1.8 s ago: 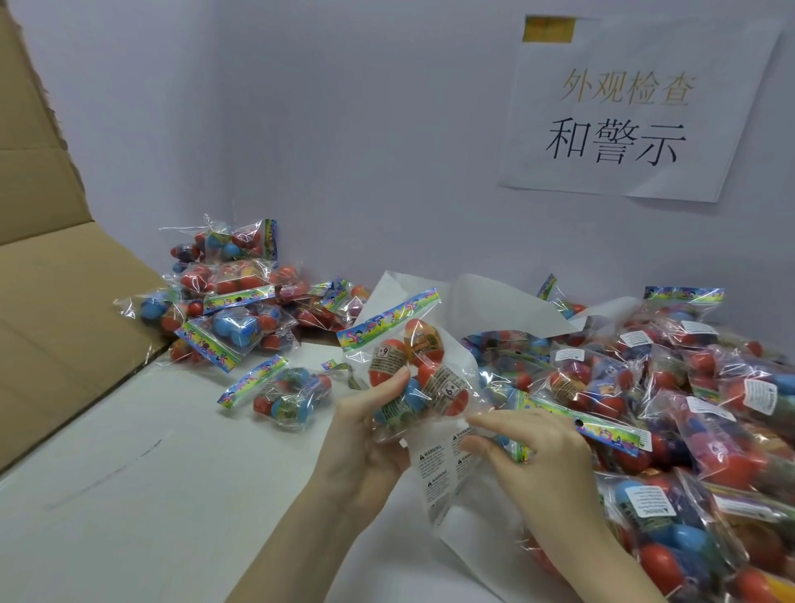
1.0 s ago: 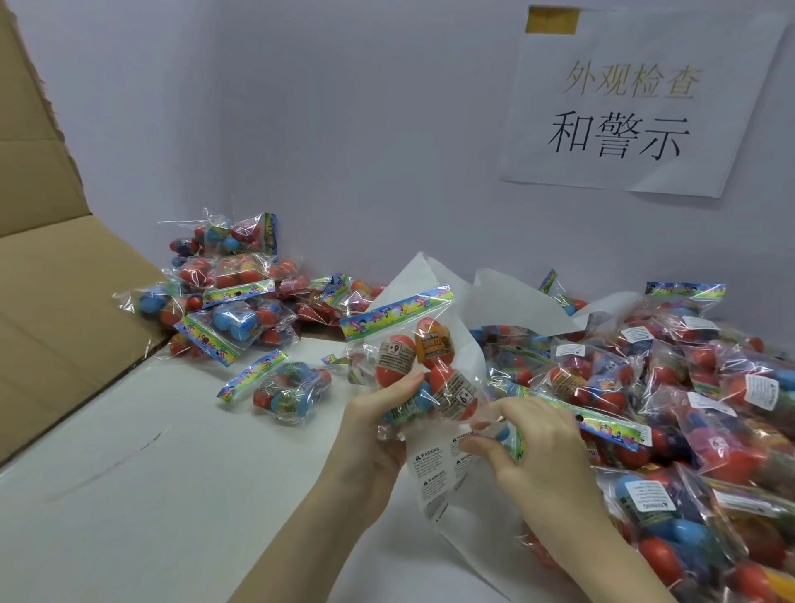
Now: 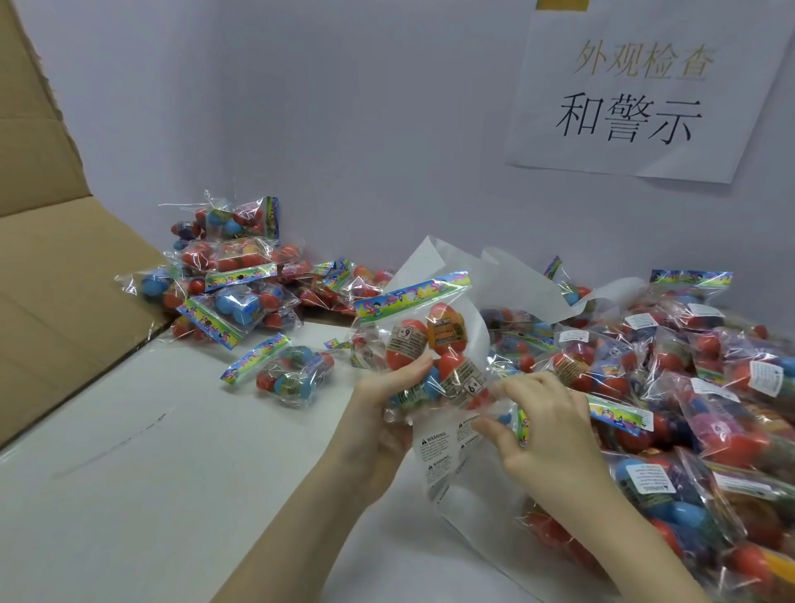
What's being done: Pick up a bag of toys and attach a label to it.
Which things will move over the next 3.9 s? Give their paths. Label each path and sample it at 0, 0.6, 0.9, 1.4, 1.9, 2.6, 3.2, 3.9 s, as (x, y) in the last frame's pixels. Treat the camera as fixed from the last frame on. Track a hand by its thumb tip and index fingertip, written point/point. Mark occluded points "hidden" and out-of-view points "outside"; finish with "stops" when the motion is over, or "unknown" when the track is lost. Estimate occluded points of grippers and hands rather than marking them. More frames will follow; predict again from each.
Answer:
bag of red, orange and blue toy eggs: (426, 352) (438, 350) (450, 367) (442, 360) (373, 345) (427, 329) (451, 341) (444, 341)
long white label backing sheet: (452, 453) (452, 454) (453, 465) (450, 455) (426, 420) (436, 382) stops
small white warning label: hidden hidden hidden hidden (473, 413) (548, 337) (501, 390) (489, 395)
left hand: (447, 367)/(463, 363) (443, 378)/(469, 375) (450, 391)/(480, 384) (448, 379)/(473, 379) (396, 346)/(408, 347) (466, 365)/(462, 340) (476, 373)/(478, 355) (495, 390)/(482, 365)
right hand: (467, 422)/(477, 403) (466, 420)/(463, 407) (480, 427)/(467, 422) (493, 423)/(493, 418) (455, 410)/(472, 412) (482, 381)/(556, 345) (490, 393)/(507, 389) (504, 380)/(463, 382)

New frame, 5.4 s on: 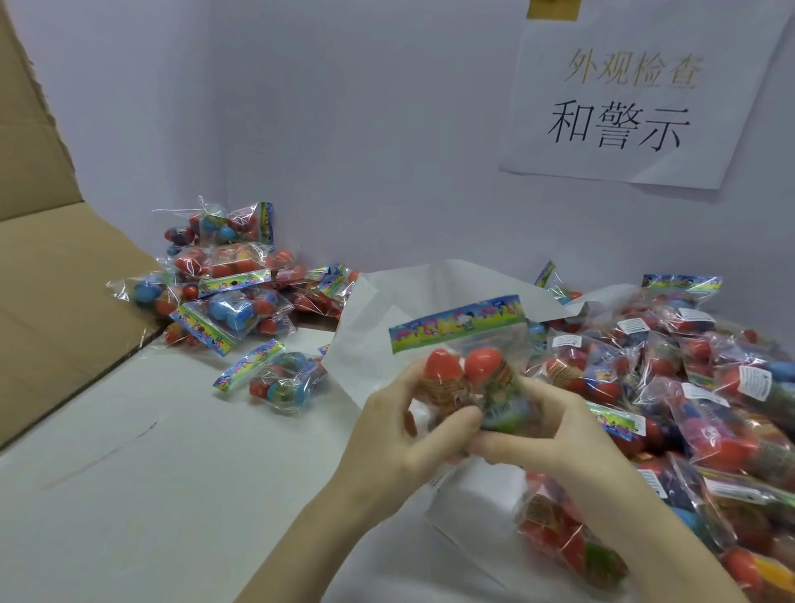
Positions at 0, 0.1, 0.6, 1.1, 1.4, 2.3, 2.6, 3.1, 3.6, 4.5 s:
bag of red, orange and blue toy eggs: (470, 373) (515, 353) (707, 366) stops
bag of blue and red eggs with green and yellow wrappers: (280, 377) (280, 377) (286, 376) (327, 255) (475, 361) (503, 341) (461, 330) (431, 342) (429, 350) (398, 356)
left hand: (480, 420)/(478, 375) (441, 362)/(437, 334) (301, 352)/(251, 387) (357, 270)/(312, 255) (476, 372)/(481, 370) (456, 364)/(432, 322) (515, 388)/(505, 353) (455, 375)/(467, 356) (467, 412)/(462, 381) (463, 390)/(465, 359)
right hand: (456, 471)/(453, 398) (497, 429)/(494, 371) (598, 337)/(629, 307) (501, 362)/(517, 326) (482, 392)/(474, 373) (507, 382)/(503, 345) (456, 408)/(483, 332) (505, 381)/(492, 356) (506, 387)/(481, 386) (456, 411)/(466, 361)

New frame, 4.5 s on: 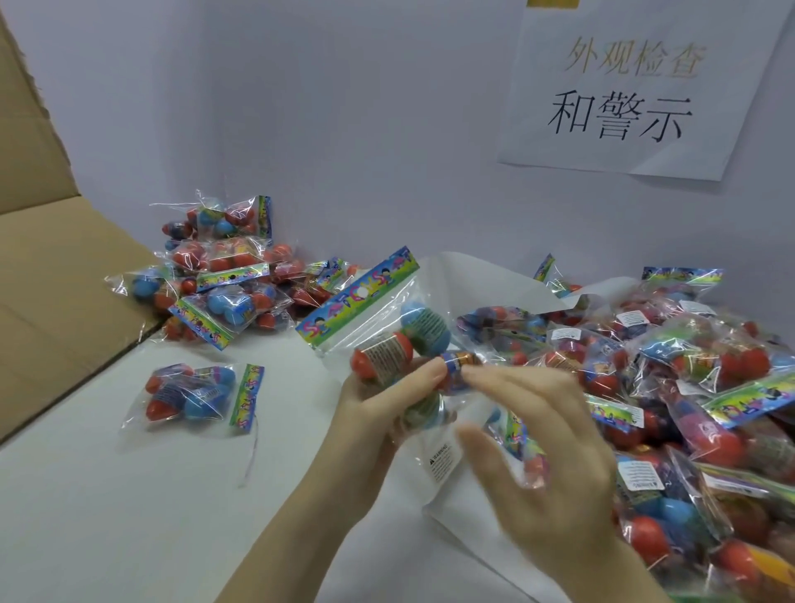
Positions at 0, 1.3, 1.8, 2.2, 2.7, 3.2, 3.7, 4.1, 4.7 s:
bag of blue and red eggs with green and yellow wrappers: (395, 348) (414, 336) (415, 387) (400, 371) (398, 376) (419, 393) (423, 386) (416, 381) (366, 359)
long white label backing sheet: (441, 448) (441, 448) (451, 471) (435, 439) (432, 453) (443, 478) (445, 476) (444, 475) (427, 420)
left hand: (460, 382)/(463, 351) (461, 363)/(456, 354) (403, 413)/(434, 402) (415, 373)/(431, 359) (412, 379)/(429, 355) (435, 393)/(465, 378) (433, 402)/(467, 386) (426, 391)/(462, 376) (398, 359)/(414, 348)
right hand: (454, 403)/(464, 354) (426, 415)/(438, 373) (435, 437)/(439, 440) (430, 425)/(427, 407) (434, 436)/(433, 425) (446, 440)/(444, 435) (450, 436)/(468, 433) (439, 443)/(467, 429) (440, 440)/(454, 447)

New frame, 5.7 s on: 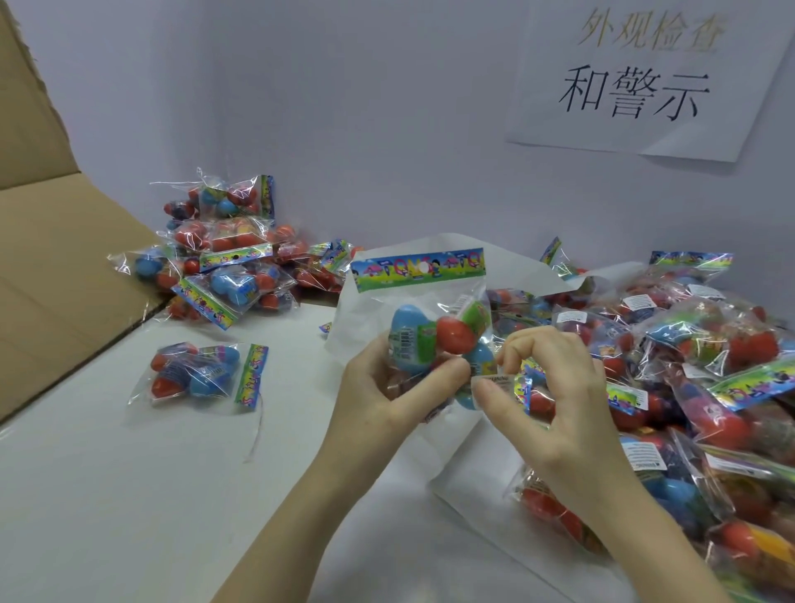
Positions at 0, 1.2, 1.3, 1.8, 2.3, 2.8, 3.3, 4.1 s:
bag of blue and red eggs with green and yellow wrappers: (431, 332) (570, 307) (551, 310) stops
bag of blue and red eggs with purple wrapper: (204, 373) (217, 366) (221, 339) (511, 329) (510, 353) (523, 336) (487, 308) (429, 328)
left hand: (492, 375)/(472, 356) (246, 375)/(217, 338) (232, 346)/(211, 330) (500, 257)/(503, 311) (499, 360)/(507, 356) (492, 368)/(473, 330) (470, 335)/(452, 295) (468, 368)/(473, 339)
right hand: (476, 387)/(499, 380) (630, 323)/(615, 304) (619, 322)/(605, 300) (493, 374)/(481, 337) (500, 377)/(484, 315) (562, 323)/(517, 313) (510, 349)/(488, 305) (510, 360)/(499, 330)

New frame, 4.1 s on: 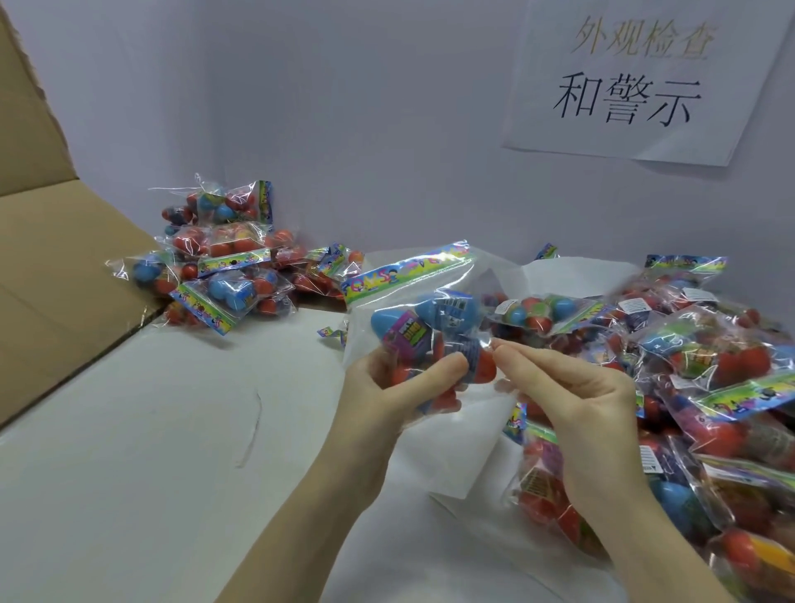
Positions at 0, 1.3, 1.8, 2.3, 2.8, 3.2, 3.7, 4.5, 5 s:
bag of blue and red eggs with purple wrapper: (425, 333) (363, 324) (356, 334) (353, 339) (348, 345) (345, 349) (332, 350) (416, 342) (417, 345)
long white label backing sheet: (447, 433) (435, 362) (431, 366) (429, 369) (426, 370) (423, 370) (409, 379) (430, 439) (430, 439)
left hand: (464, 373)/(469, 344) (388, 325)/(401, 311) (379, 325)/(385, 314) (382, 330)/(393, 322) (382, 331)/(389, 327) (379, 332)/(382, 330) (370, 333)/(367, 334) (440, 362)/(444, 364) (489, 376)/(456, 335)
right hand: (505, 364)/(494, 335) (475, 374)/(495, 320) (471, 384)/(471, 348) (469, 385)/(475, 361) (475, 383)/(473, 363) (474, 383)/(471, 363) (464, 400)/(471, 401) (465, 385)/(481, 377) (459, 378)/(483, 365)

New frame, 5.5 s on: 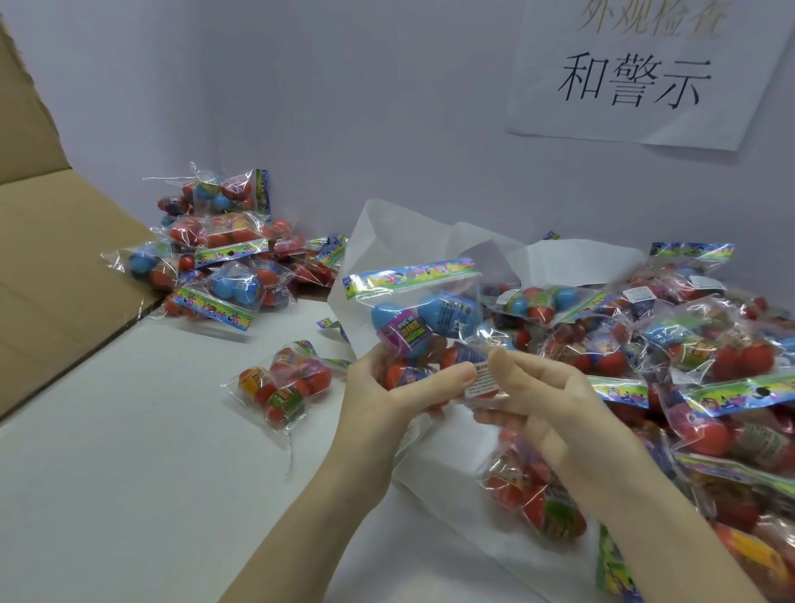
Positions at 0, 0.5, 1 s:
bag of blue and red eggs with purple wrapper: (426, 333) (426, 335) (460, 350)
small white warning label: (482, 378) (472, 382) (519, 364)
left hand: (478, 375)/(462, 340) (479, 389)/(461, 352) (508, 359)/(484, 375)
right hand: (484, 360)/(450, 364) (484, 373)/(450, 366) (524, 352)/(498, 361)

